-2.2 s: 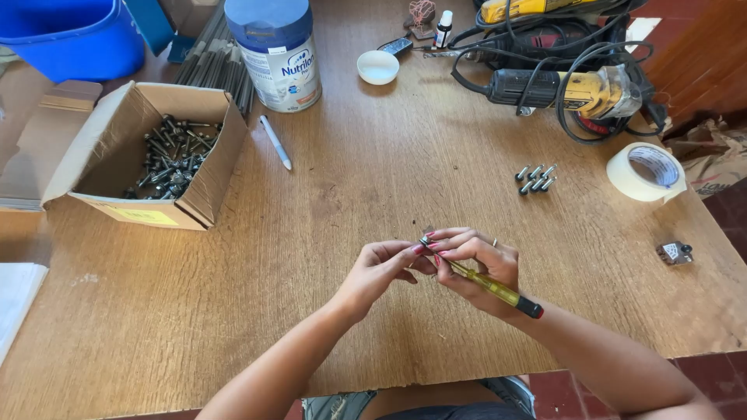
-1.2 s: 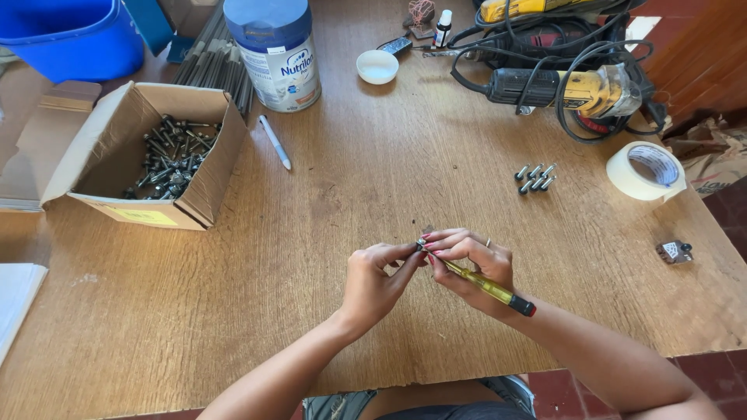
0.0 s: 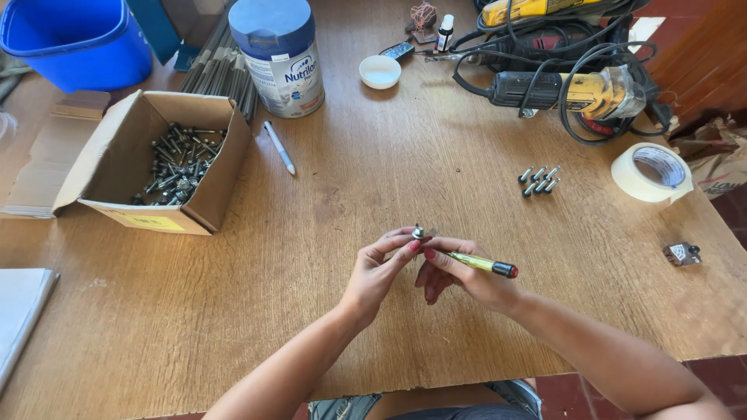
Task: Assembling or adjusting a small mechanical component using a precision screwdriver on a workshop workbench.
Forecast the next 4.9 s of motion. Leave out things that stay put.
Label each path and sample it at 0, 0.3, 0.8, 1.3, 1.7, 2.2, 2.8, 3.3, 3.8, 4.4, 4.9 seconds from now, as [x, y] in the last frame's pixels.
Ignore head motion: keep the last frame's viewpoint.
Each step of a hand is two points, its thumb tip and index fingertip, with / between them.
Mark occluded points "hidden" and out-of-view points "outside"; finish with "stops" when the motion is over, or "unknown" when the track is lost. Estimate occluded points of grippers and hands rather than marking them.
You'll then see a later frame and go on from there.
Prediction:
yellow screwdriver with black and red cap: [473, 260] [471, 263] [465, 277] [467, 279] [470, 282] [506, 203] [528, 180] [458, 256] [462, 301] [473, 265] [482, 268]
hex-head screw with black washer: [418, 236] [415, 242] [328, 185] [161, 168] hidden hidden hidden hidden hidden hidden hidden
hex-head screw with black washer: [524, 176] [524, 176] [524, 176] [524, 176] [524, 176] hidden hidden [439, 214] [401, 226] [405, 233] [411, 240]
left hand: [416, 242]/[423, 235] [421, 249]/[427, 243] [336, 193]/[342, 190] [174, 164]/[167, 156] [232, 169]/[188, 162] [424, 259]/[433, 235] [420, 261]/[429, 242] [420, 249]/[431, 247] [403, 231]/[417, 226] [405, 236]/[415, 237] [409, 242]/[420, 248]
right hand: [428, 250]/[414, 257] [421, 256]/[416, 261] [413, 265]/[410, 264] [417, 267]/[413, 263] [421, 267]/[414, 263] [478, 187]/[495, 183] [517, 170]/[528, 169] [446, 224]/[447, 225] [426, 272]/[413, 259] [442, 243]/[437, 228] [431, 253]/[439, 247]

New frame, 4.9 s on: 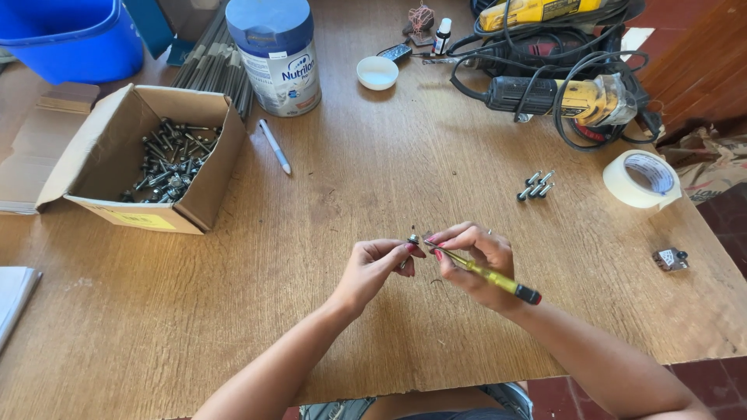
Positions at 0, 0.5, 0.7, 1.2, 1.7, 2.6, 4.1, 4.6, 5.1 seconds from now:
yellow screwdriver with black and red cap: [484, 273] [484, 281] [484, 280] [486, 280] [488, 281] [483, 283] [477, 289] [486, 290] [485, 290]
left hand: [410, 246]/[421, 251] [414, 251]/[423, 261] [415, 250]/[423, 262] [416, 253]/[425, 262] stops
right hand: [433, 257]/[441, 251] [429, 262]/[440, 263] [431, 262]/[441, 263] [431, 262]/[441, 263] [431, 263]/[441, 264] [429, 261]/[438, 265] [426, 261]/[434, 264] [433, 264]/[443, 267] [430, 262]/[441, 267]

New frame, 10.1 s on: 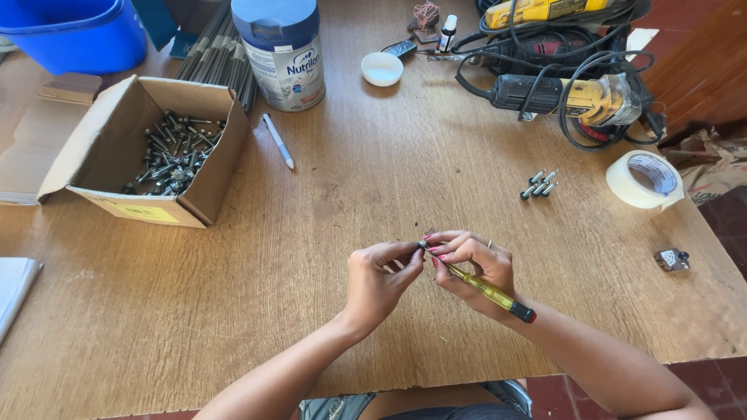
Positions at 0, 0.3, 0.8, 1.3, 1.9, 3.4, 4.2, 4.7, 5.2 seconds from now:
yellow screwdriver with black and red cap: [483, 287] [479, 286] [478, 288] [477, 288] [493, 254] [489, 248] [497, 232] [496, 265] [469, 293]
hex-head screw with black washer: [420, 246] [421, 243] [420, 247] [419, 247] [421, 246] [423, 246] [430, 253] [412, 235] [284, 153]
left hand: [420, 252]/[425, 245] [417, 248]/[420, 245] [421, 255]/[427, 256] [421, 256]/[423, 253] [419, 255]/[417, 247] [419, 249]/[430, 259] [428, 258]/[439, 264] [412, 240]/[417, 237] [283, 165]/[287, 161]
right hand: [431, 259]/[441, 264] [427, 257]/[437, 260] [428, 258]/[438, 263] [425, 258]/[435, 265] [445, 246]/[447, 242] [443, 225]/[427, 223] [452, 215]/[460, 208] [455, 229]/[448, 245] [427, 267]/[430, 281]

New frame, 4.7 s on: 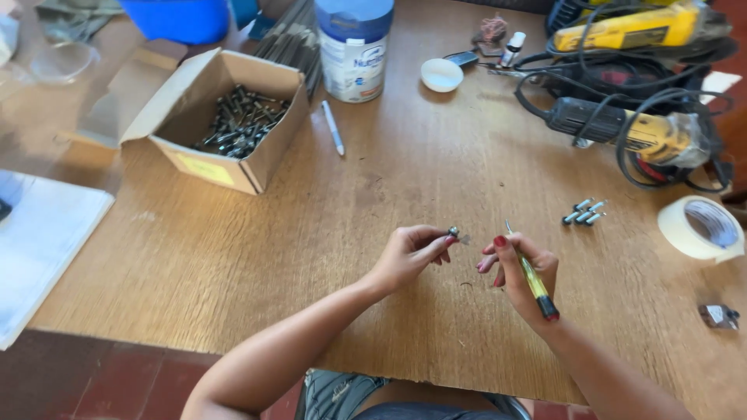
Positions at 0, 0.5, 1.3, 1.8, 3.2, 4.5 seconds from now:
yellow screwdriver with black and red cap: [532, 278] [501, 300] [548, 231] [581, 212] [473, 290] [521, 280]
hex-head screw with black washer: [452, 234] [350, 134] hidden hidden hidden hidden
hex-head screw with black washer: [571, 217] [571, 217] hidden hidden [452, 234] [451, 246]
left hand: [452, 239]/[456, 238] [347, 145]/[351, 142] [446, 235]/[452, 220] [441, 240]/[449, 228] [451, 236]/[461, 243] [449, 245]/[460, 256]
right hand: [496, 235]/[486, 251] [462, 267]/[462, 281] [530, 207]/[538, 200] [580, 207]/[585, 201] [450, 269]/[448, 265] [462, 259]/[470, 256]

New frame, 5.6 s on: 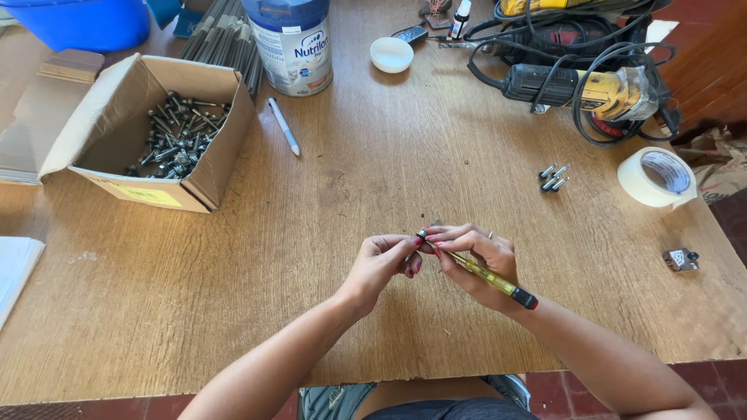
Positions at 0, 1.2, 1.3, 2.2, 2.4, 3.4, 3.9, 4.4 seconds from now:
left hand: [417, 240]/[428, 248] [424, 248]/[433, 252] [424, 251]/[431, 253] [423, 253]/[427, 256] [427, 249]/[436, 254] stops

